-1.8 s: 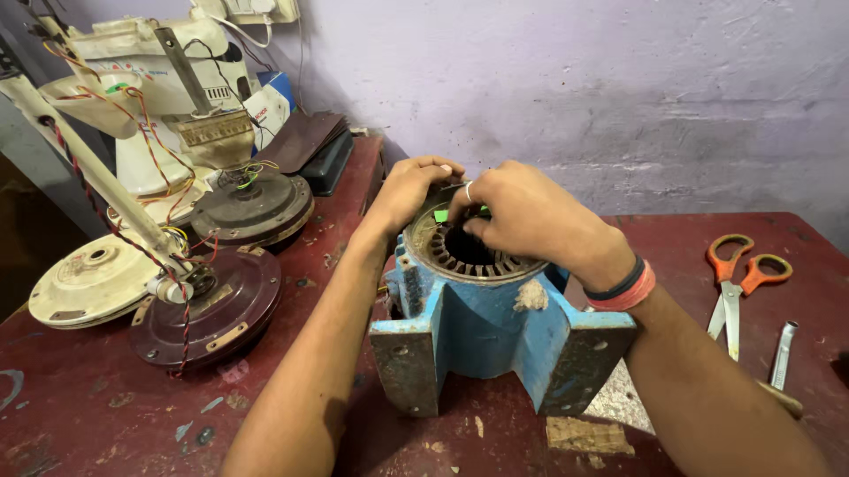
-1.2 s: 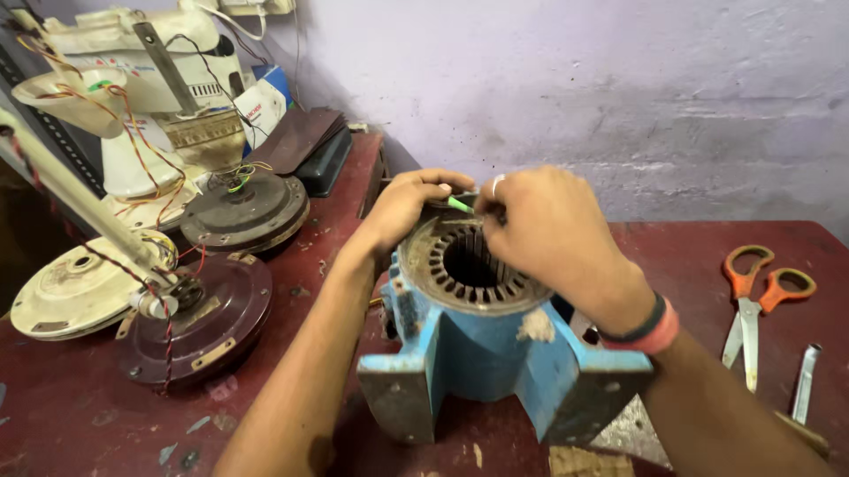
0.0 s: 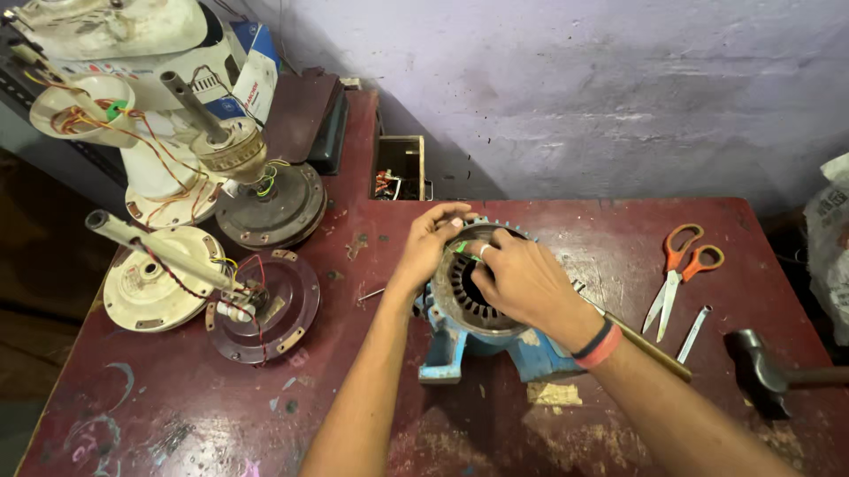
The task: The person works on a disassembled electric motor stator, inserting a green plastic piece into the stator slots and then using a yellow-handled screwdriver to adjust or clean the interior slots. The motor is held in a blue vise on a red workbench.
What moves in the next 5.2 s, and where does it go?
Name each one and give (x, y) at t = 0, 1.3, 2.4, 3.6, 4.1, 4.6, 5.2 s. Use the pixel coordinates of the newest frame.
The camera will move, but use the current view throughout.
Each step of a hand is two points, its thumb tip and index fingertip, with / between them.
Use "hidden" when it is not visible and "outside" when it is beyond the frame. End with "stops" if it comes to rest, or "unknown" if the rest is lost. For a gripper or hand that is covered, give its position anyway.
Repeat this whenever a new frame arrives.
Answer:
small green-backed sandpaper piece: (462, 248) (482, 252) hidden (507, 252) (511, 251) (494, 244) (506, 253)
left hand: (458, 223)/(468, 210) (455, 230)/(472, 225) (452, 232)/(470, 225) (452, 245)/(462, 228) (446, 261)/(464, 229) (445, 262)/(463, 232) (487, 267)/(498, 246)
right hand: (476, 270)/(472, 252) (479, 284)/(463, 267) (492, 273)/(489, 253) (504, 283)/(503, 260) (506, 279)/(504, 260) (513, 269)/(501, 258) (517, 263)/(512, 251)

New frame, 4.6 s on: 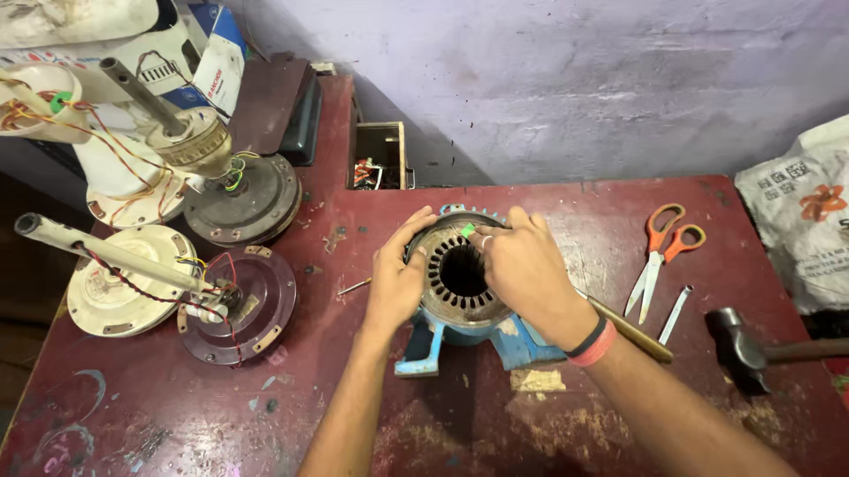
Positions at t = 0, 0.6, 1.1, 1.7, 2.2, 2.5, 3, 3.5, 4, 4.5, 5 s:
small green-backed sandpaper piece: (468, 231) (481, 243) (489, 240) (491, 245) (482, 240) (470, 239) (468, 237) (468, 235) (471, 236) (467, 238) (476, 239)
left hand: (416, 255)/(434, 220) (461, 260)/(472, 236) (457, 258)/(472, 238) (472, 258)/(476, 250) (462, 265)/(472, 244) (473, 273)/(468, 235) (474, 282)/(470, 229) (470, 283)/(471, 226) (470, 279)/(479, 232) (470, 280)/(480, 238) (460, 269)/(468, 244)
right hand: (490, 257)/(477, 244) (494, 253)/(488, 240) (516, 255)/(510, 237) (520, 257)/(514, 241) (497, 268)/(497, 244) (491, 284)/(494, 233) (496, 285)/(496, 239) (501, 286)/(499, 234) (503, 287)/(502, 245) (494, 284)/(495, 245) (494, 257)/(499, 234)

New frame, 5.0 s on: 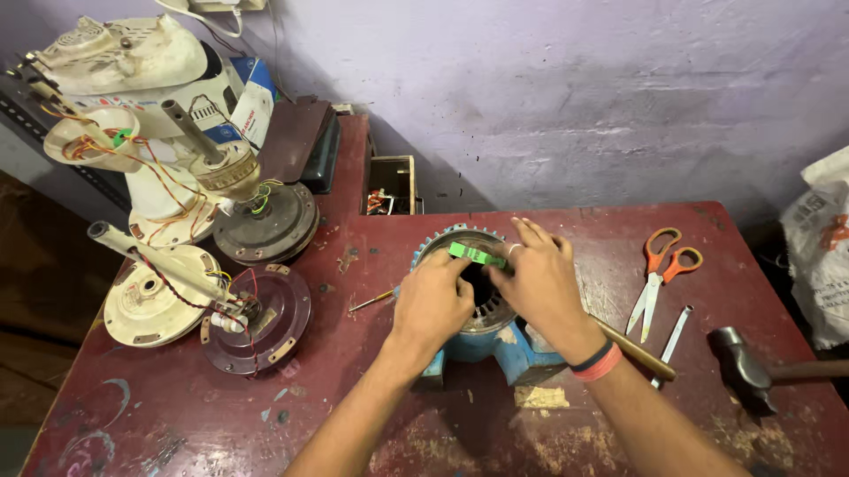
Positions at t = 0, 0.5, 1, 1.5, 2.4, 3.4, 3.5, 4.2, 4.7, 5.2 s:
small green-backed sandpaper piece: (476, 254) (477, 256) (479, 258) (492, 272) (469, 255) (483, 259) (487, 261) (484, 262) (469, 255) (478, 257)
left hand: (461, 281)/(468, 259) (462, 273)/(468, 250) (463, 273)/(471, 260) (434, 270)/(438, 231) (434, 269)/(439, 250) (442, 271)/(444, 257) (443, 272)/(443, 260) (447, 272)/(443, 265) (442, 270)/(435, 249) (445, 272)/(441, 259)
right hand: (493, 272)/(497, 251) (495, 267)/(492, 256) (498, 273)/(488, 250) (486, 289)/(495, 264) (482, 278)/(471, 258) (510, 285)/(486, 268) (511, 281)/(482, 267) (505, 287)/(504, 287) (497, 278)/(477, 262) (506, 290)/(482, 266)

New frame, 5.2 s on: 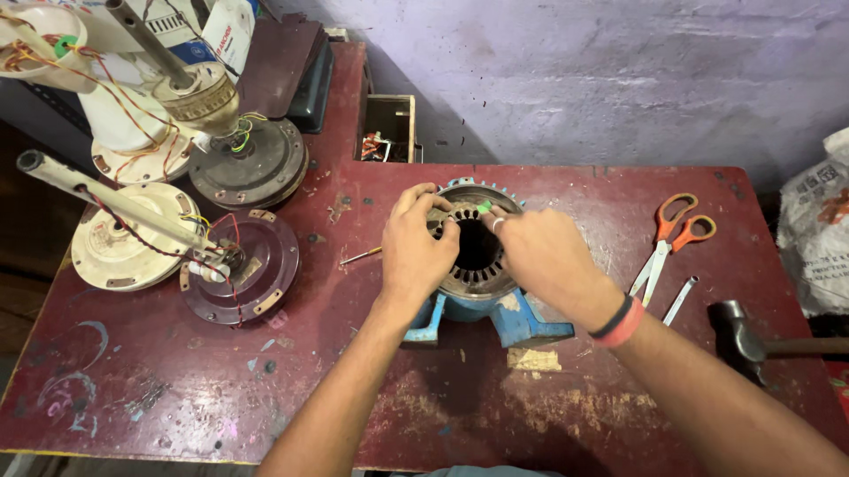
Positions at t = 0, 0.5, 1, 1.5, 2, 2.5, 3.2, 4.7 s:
small green-backed sandpaper piece: (484, 207) (482, 205) (486, 208) (478, 212) (480, 205) (462, 213) (473, 203) (486, 212)
right hand: (513, 243)/(487, 217) (508, 241)/(492, 224) (509, 243)/(502, 230) (501, 224)/(486, 205) (500, 222)/(497, 210) (491, 231)/(469, 219) (503, 234)/(472, 208) (513, 236)/(483, 215)

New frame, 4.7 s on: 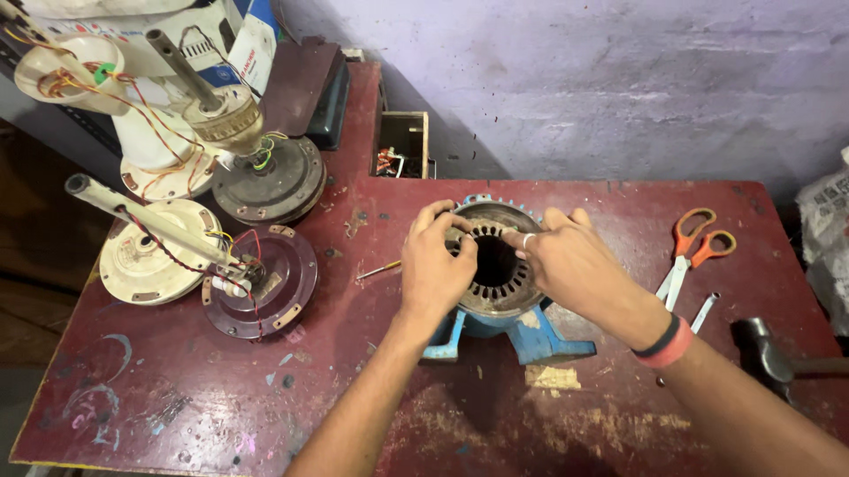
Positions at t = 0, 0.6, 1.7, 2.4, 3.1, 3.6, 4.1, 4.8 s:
small green-backed sandpaper piece: (505, 232) (502, 226) (503, 231) (509, 237) (625, 265) (590, 312) (563, 347) (562, 348)
yellow-handled screwdriver: (391, 266) (391, 266) (391, 266) (391, 266) (391, 266) (391, 266) (408, 258) (410, 248)
left hand: (466, 238)/(465, 227) (468, 240)/(466, 229) (468, 239)/(467, 228) (468, 239)/(467, 229) (462, 237)/(466, 227) (393, 260)/(390, 252) (395, 281)/(391, 258) (384, 285)/(389, 268)
right hand: (532, 256)/(502, 235) (530, 253)/(498, 231) (531, 256)/(497, 228) (534, 259)/(504, 237) (642, 272)/(640, 257) (574, 315)/(575, 311) (571, 314)/(577, 316) (566, 318)/(570, 320)

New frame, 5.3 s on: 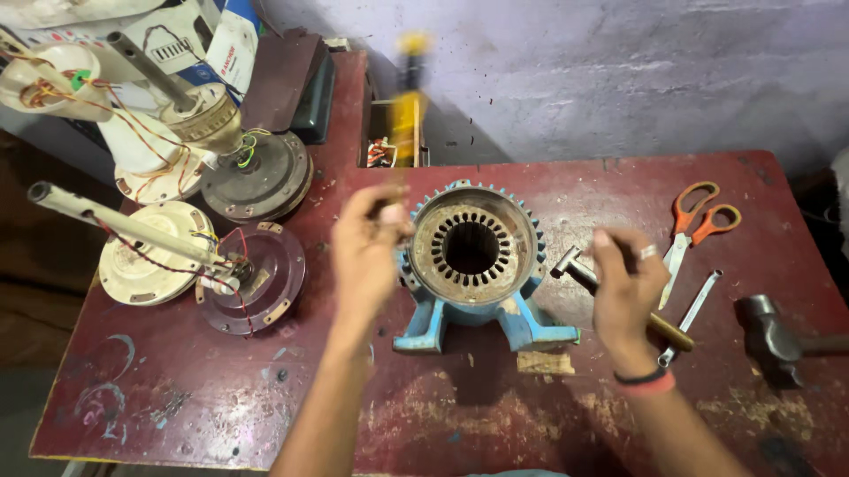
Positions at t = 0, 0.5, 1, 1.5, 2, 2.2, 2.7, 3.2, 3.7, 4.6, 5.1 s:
yellow-handled screwdriver: (407, 126) (636, 124) (540, 141) (505, 152) (484, 171) (488, 170) (509, 179) (540, 169) (524, 190) (519, 188) (546, 176)
left hand: (399, 213)/(402, 193) (475, 169)/(468, 147) (465, 185)/(463, 172) (464, 188)/(460, 179) stops
right hand: (596, 237)/(593, 231) (567, 160)/(556, 171) (511, 189)/(525, 188) (498, 201)/(519, 194) (488, 221)/(499, 215) (494, 219)/(497, 206) (516, 227)/(510, 221) (520, 222)/(527, 217) (511, 233)/(508, 223) (516, 234)/(512, 228) (534, 223)/(531, 217)

